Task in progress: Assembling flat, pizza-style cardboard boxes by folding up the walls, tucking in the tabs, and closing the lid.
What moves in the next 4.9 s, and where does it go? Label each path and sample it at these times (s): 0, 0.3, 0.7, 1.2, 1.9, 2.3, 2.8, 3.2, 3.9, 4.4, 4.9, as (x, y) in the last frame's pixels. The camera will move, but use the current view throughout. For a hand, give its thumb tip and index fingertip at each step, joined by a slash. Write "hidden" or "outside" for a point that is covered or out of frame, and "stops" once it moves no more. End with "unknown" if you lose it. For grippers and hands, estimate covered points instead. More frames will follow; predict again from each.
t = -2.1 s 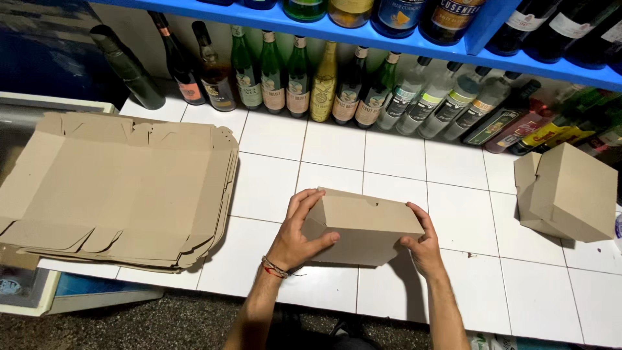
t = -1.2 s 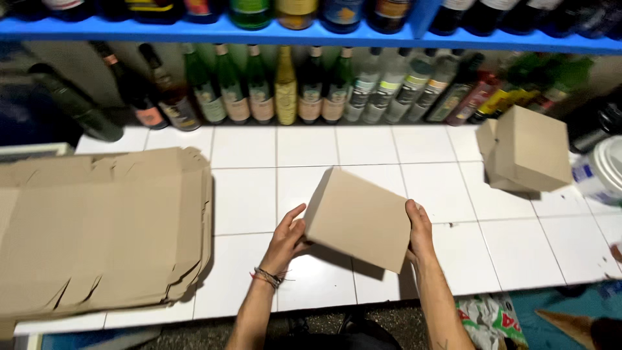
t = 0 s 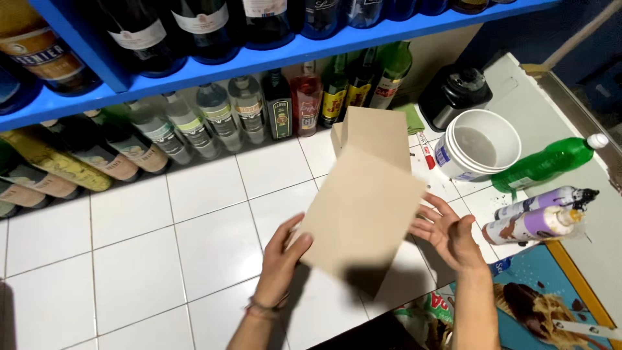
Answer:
closed brown cardboard box: (362, 220) (398, 145) (388, 141) (395, 142) (391, 142) (387, 131) stops
closed brown cardboard box: (377, 134) (377, 134) (377, 134) (354, 158) (350, 159) (351, 157) (347, 155) stops
left hand: (311, 237)/(306, 215) (391, 180)/(359, 159) (385, 185)/(350, 159) (383, 200)/(349, 173) (369, 200)/(349, 180) (365, 196)/(353, 182) (362, 196)/(353, 190) (367, 202)/(348, 187) (371, 189)/(354, 170) (361, 246)/(357, 239) (294, 271)/(291, 256)
right hand: (467, 217)/(415, 193) (441, 157)/(438, 147) (461, 148)/(424, 147) (456, 153)/(419, 148) (448, 157)/(408, 154) (440, 154)/(408, 153) (427, 147)/(401, 153) (447, 141)/(415, 139) (458, 156)/(435, 154) (413, 176)/(390, 186) (332, 225)/(318, 228)

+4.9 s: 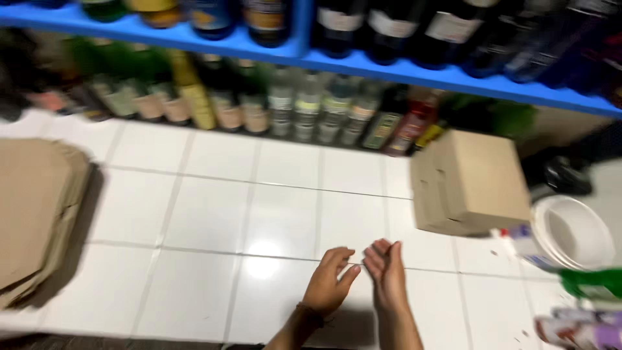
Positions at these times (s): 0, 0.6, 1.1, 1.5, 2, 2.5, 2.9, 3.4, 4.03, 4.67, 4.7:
foldable cardboard box blank: (34, 214) (34, 214) (34, 214) (31, 197) (45, 200) (93, 188) (168, 212) (275, 248) (294, 248) (300, 254) (300, 254)
left hand: (356, 268)/(355, 254) (76, 288)/(89, 275) outside outside outside outside outside/(55, 310) (19, 302)/(73, 297) (184, 211)/(196, 211) (176, 235)/(186, 193) (175, 235)/(186, 193)
right hand: (400, 244)/(379, 241) (113, 275)/(111, 272) (19, 267)/(37, 248) (0, 279)/(42, 249) (7, 238)/(63, 231) (79, 222)/(94, 207) (166, 236)/(179, 225) (323, 284)/(326, 272) (343, 277)/(360, 274) (239, 196)/(244, 171) (238, 195)/(242, 169)

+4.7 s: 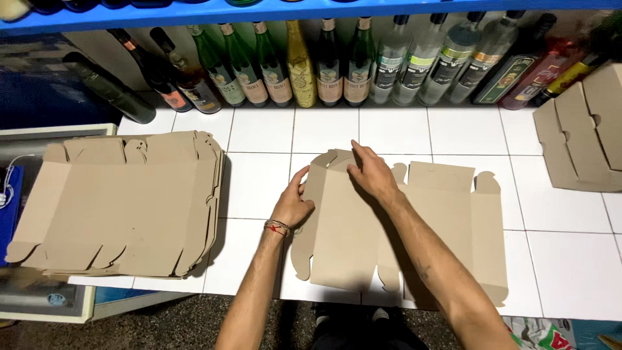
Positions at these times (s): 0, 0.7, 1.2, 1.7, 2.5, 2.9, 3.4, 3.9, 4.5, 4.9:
foldable cardboard box blank: (398, 226) (399, 231) (403, 226) (409, 222) (406, 217) (403, 216) (399, 212) stops
left hand: (310, 207)/(309, 168) (310, 172)/(312, 170) (320, 181)/(329, 178) (322, 183)/(333, 180) (311, 253)/(318, 248) (312, 244)/(315, 245) (305, 240)/(311, 239) (299, 238)/(303, 234) (298, 240)/(302, 235) (310, 237)/(307, 234)
right hand: (352, 167)/(353, 141) (353, 176)/(350, 171) (348, 180)/(343, 178) (341, 185)/(336, 182) (336, 235)/(335, 221) (333, 275)/(333, 250) (339, 248)/(336, 241) (342, 237)/(340, 232) stops

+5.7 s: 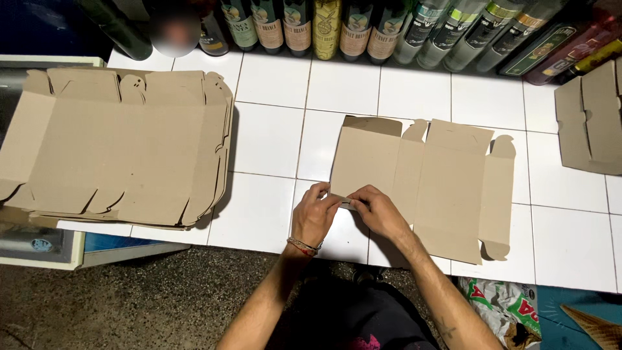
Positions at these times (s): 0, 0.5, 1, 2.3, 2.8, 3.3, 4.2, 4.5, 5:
foldable cardboard box blank: (420, 185) (415, 185) (414, 186) (392, 181) (383, 176) (383, 178) (385, 176) (385, 180) (383, 184)
left hand: (338, 204)/(337, 202) (327, 206)/(326, 194) (329, 210)/(328, 207) (316, 185)/(317, 174) (438, 162)/(449, 137) (443, 146)/(448, 140) (453, 158)/(461, 160) (448, 151)/(457, 150) (448, 155)/(457, 155)
right hand: (352, 202)/(349, 201) (352, 215)/(348, 207) (347, 219)/(346, 213) (462, 208)/(480, 199) (478, 174)/(484, 162) (490, 174)/(489, 170) (487, 165)/(482, 161) (492, 167)/(485, 163) (486, 164)/(480, 159)

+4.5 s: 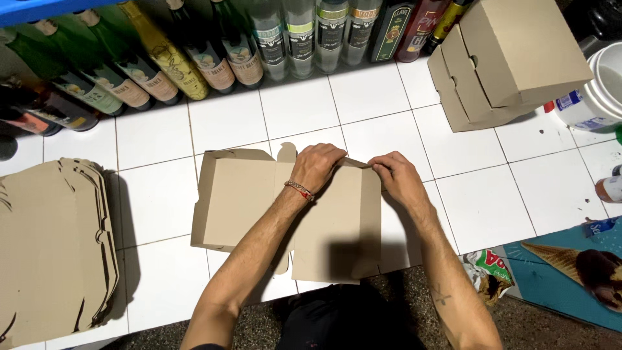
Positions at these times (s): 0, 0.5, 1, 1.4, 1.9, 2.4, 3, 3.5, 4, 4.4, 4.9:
foldable cardboard box blank: (287, 208) (286, 213) (285, 218) (285, 217) (286, 212) (283, 205) (279, 205) (279, 203) stops
left hand: (337, 159)/(345, 156) (338, 164)/(346, 161) (338, 165)/(343, 162) (329, 191)/(330, 182) (341, 276)/(340, 276) (331, 245)/(332, 245) (329, 235)/(331, 234) (327, 230)/(329, 227) (329, 238)/(329, 235) (329, 235)/(331, 233) (334, 237)/(335, 235)
right hand: (377, 165)/(371, 162) (371, 164)/(367, 160) (365, 168)/(365, 163) (383, 192)/(372, 185) (372, 262)/(366, 255) (373, 250)/(374, 245) (365, 236)/(363, 232) (368, 246)/(365, 243) (370, 232)/(369, 220) (365, 234)/(359, 230) (359, 232)/(356, 229)

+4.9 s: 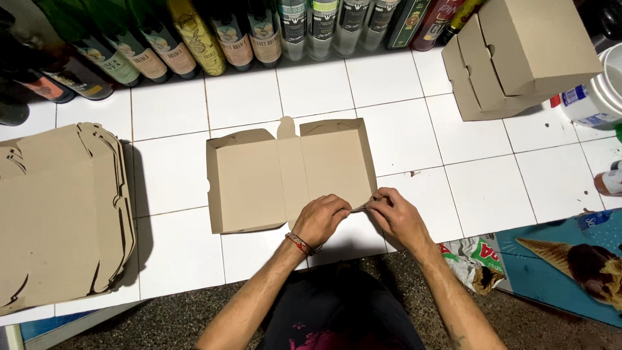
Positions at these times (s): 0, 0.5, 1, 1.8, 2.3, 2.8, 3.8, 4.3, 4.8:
foldable cardboard box blank: (292, 175) (291, 175) (292, 180) (303, 181) (304, 181) (307, 182) (306, 182) (304, 180) (297, 169)
left hand: (348, 212)/(349, 211) (344, 220)/(345, 218) (304, 215)/(304, 208) (282, 137)/(282, 124) (297, 135)/(300, 140) (302, 139)/(307, 138) (304, 139)/(308, 132) (309, 226)/(307, 221) (307, 216)/(299, 216)
right hand: (372, 209)/(370, 206) (377, 211)/(376, 208) (361, 218)/(365, 214) (337, 138)/(332, 125) (338, 143)/(333, 138) (340, 144)/(334, 139) (334, 142)/(326, 128) (338, 229)/(333, 226) (333, 211)/(331, 209)

